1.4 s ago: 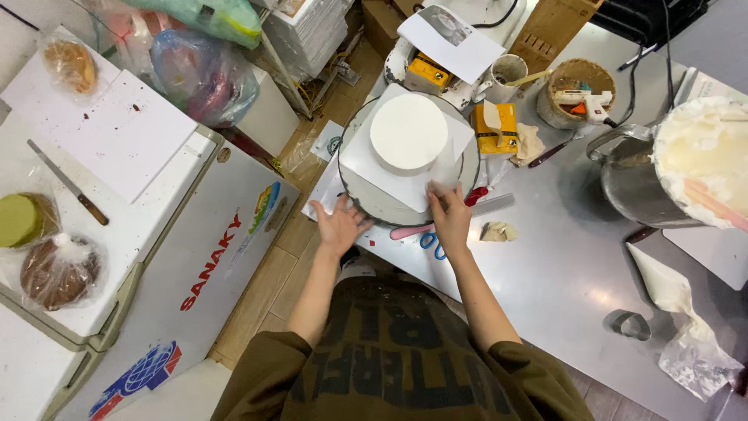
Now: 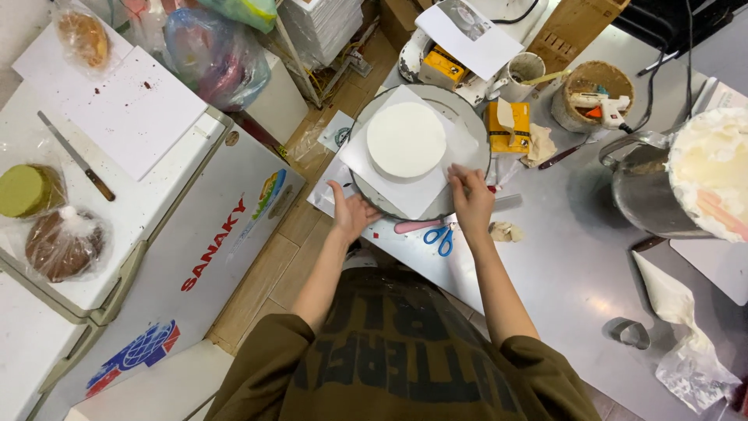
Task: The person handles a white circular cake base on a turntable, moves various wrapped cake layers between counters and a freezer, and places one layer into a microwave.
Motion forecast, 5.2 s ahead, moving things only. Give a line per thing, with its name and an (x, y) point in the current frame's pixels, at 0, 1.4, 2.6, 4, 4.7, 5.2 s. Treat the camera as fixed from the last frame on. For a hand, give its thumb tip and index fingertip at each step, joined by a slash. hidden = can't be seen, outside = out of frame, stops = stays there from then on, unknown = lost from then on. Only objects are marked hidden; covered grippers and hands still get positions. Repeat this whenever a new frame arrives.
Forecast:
white frosted cake on square board: (406, 140) (431, 128) (416, 125) (410, 151) (426, 162) (432, 155)
clear plastic scraper: (463, 152) (501, 169) (404, 138) (406, 140) (421, 166) (437, 148)
left hand: (328, 183)/(374, 188) (340, 189)/(380, 195) (315, 132)/(345, 148) (326, 138)/(347, 149) (338, 134)/(354, 143) (329, 129)/(347, 135)
right hand: (454, 177)/(455, 167) (507, 190)/(501, 187) (415, 110)/(419, 105) (418, 126)/(426, 121) (433, 139)/(444, 129) (449, 141)/(463, 131)

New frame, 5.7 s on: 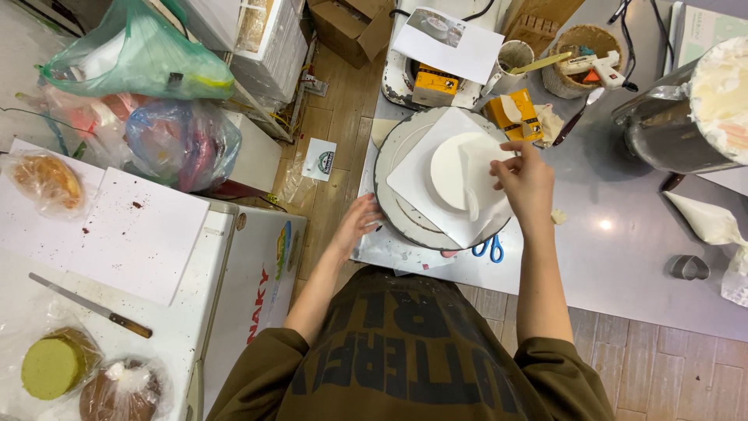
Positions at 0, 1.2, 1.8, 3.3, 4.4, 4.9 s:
round metal turntable: (445, 178) (448, 179) (448, 181) (475, 185) stops
white frosted cake on square board: (466, 172) (453, 156) (445, 158) (463, 168) (490, 160) (476, 185)
clear plastic scraper: (482, 175) (441, 164) (470, 171) (542, 208) (523, 181) (514, 197)
left hand: (363, 201)/(370, 194) (371, 201)/(378, 199) (384, 200)/(376, 184) (438, 237)/(441, 239) (395, 218)/(423, 217) (360, 212)/(398, 198)
right hand: (491, 163)/(501, 149) (451, 147)/(459, 133) (485, 153)/(493, 136) (560, 200)/(563, 193) (539, 177)/(546, 174) (532, 189)/(539, 184)

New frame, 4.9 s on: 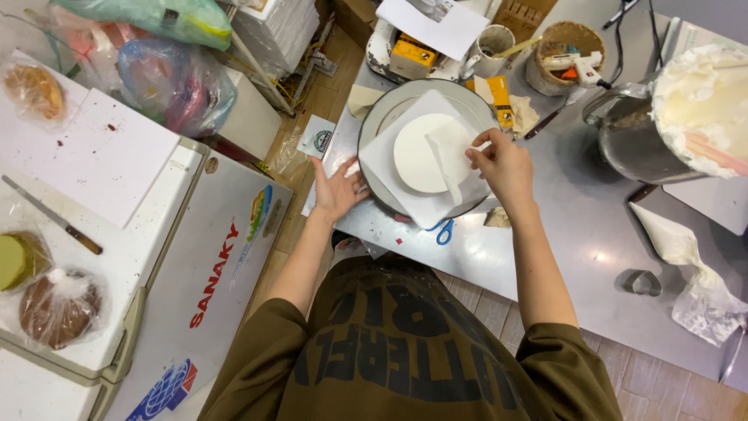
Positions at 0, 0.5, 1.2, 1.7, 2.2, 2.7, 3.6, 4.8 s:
white frosted cake on square board: (431, 154) (425, 128) (448, 138) (450, 138) (440, 124) (420, 130) (451, 140) (444, 150)
clear plastic scraper: (451, 158) (453, 139) (439, 152) (558, 112) (500, 133) (474, 163) (494, 183) (488, 192)
left hand: (309, 158)/(357, 158) (310, 166)/(356, 159) (333, 169)/(375, 174) (333, 173)/(372, 175) (335, 183)/(367, 183) (324, 183)/(364, 180) (328, 180)/(369, 176) (336, 182)/(373, 183)
right hand: (469, 152)/(477, 149) (468, 133)/(478, 129) (453, 142)/(459, 137) (556, 151)/(575, 121) (497, 165)/(501, 152) (466, 190)/(470, 179) (479, 208)/(485, 199) (476, 214)/(483, 203)

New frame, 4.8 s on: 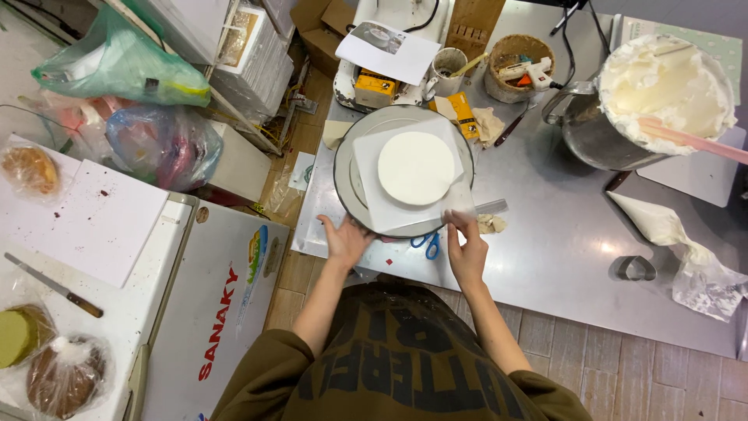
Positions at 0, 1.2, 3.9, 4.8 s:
white frosted cake on square board: (416, 168) (393, 150) hidden hidden
clear plastic scraper: (459, 202) (520, 245) hidden hidden
chocolate cake layer in knotted bag: (65, 378) (65, 378) (65, 378) outside
left hand: (316, 214)/(355, 209) (374, 220)/(376, 218) outside outside
right hand: (451, 225)/(456, 213) (539, 251)/(546, 243) outside outside

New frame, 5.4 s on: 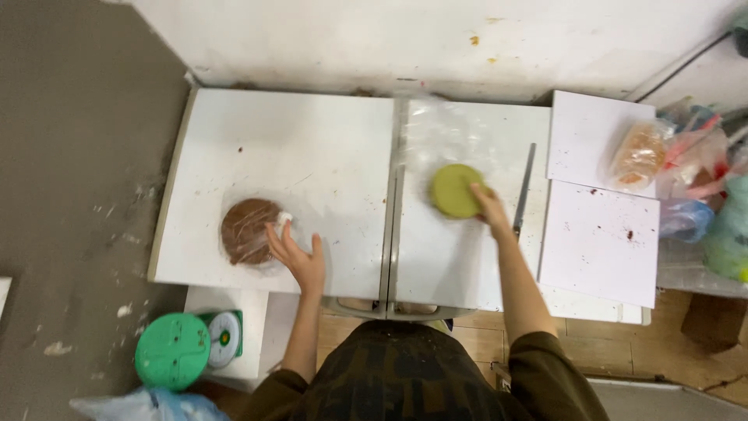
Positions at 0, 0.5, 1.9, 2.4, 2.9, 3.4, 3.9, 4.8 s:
green cake layer on plastic wrap: (457, 191) (326, 177) stops
long serrated knife with wooden handle: (524, 194) (524, 194) (523, 205) (517, 203) (468, 235) (379, 226) (362, 173) (296, 163)
white square board with crumbs: (600, 243) (600, 243) (600, 243) (596, 242) (593, 237) (570, 265) (455, 264) (329, 263)
white square board: (598, 143) (598, 143) (598, 143) (602, 141) (593, 139) (595, 153) (491, 152) (319, 144)
golden cake piece in clear bag: (639, 153) (639, 153) (639, 153) (639, 153) (644, 151) (632, 169) (513, 165) (326, 145)
left hand: (317, 236)/(286, 221) (342, 244)/(322, 226) (446, 251)/(445, 247) (523, 244)/(505, 243) (482, 288)/(467, 296) (407, 286)/(397, 296) (357, 222)/(348, 224) (279, 205)/(275, 212)
right hand: (470, 187)/(472, 188) (380, 240)/(377, 232) (516, 249)/(512, 239) (667, 242)/(675, 239) (656, 165)/(658, 181) (643, 194)/(643, 199) (521, 193)/(530, 192) (355, 174)/(362, 167)

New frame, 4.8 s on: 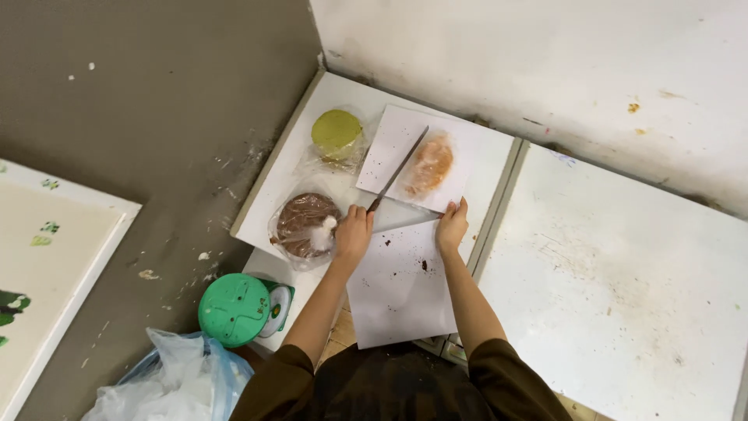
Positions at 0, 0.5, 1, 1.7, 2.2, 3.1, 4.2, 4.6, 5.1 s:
long serrated knife with wooden handle: (395, 174) (388, 234) (386, 209) (381, 216) stops
white square board with crumbs: (400, 284) (403, 277) (395, 252) (404, 255) stops
golden cake piece in clear bag: (428, 165) (424, 161) (475, 219) outside outside (555, 310) hidden hidden hidden
white chest freezer lid: (619, 287) (619, 287) (619, 287) (638, 307) (654, 237) (673, 147) stops
chocolate cake layer in loose frosty bag: hidden hidden hidden hidden (559, 265) (559, 265) (567, 281) (511, 282) (333, 175)
left hand: (372, 213)/(364, 217) (387, 291)/(380, 264) (394, 307)/(385, 257) (502, 385)/(483, 368) unknown
right hand: (452, 204)/(458, 199) (408, 178)/(440, 150) (492, 241)/(497, 211) outside outside (571, 311)/(559, 298) (662, 343)/(666, 323) (618, 344)/(635, 299) (525, 319)/(524, 293)

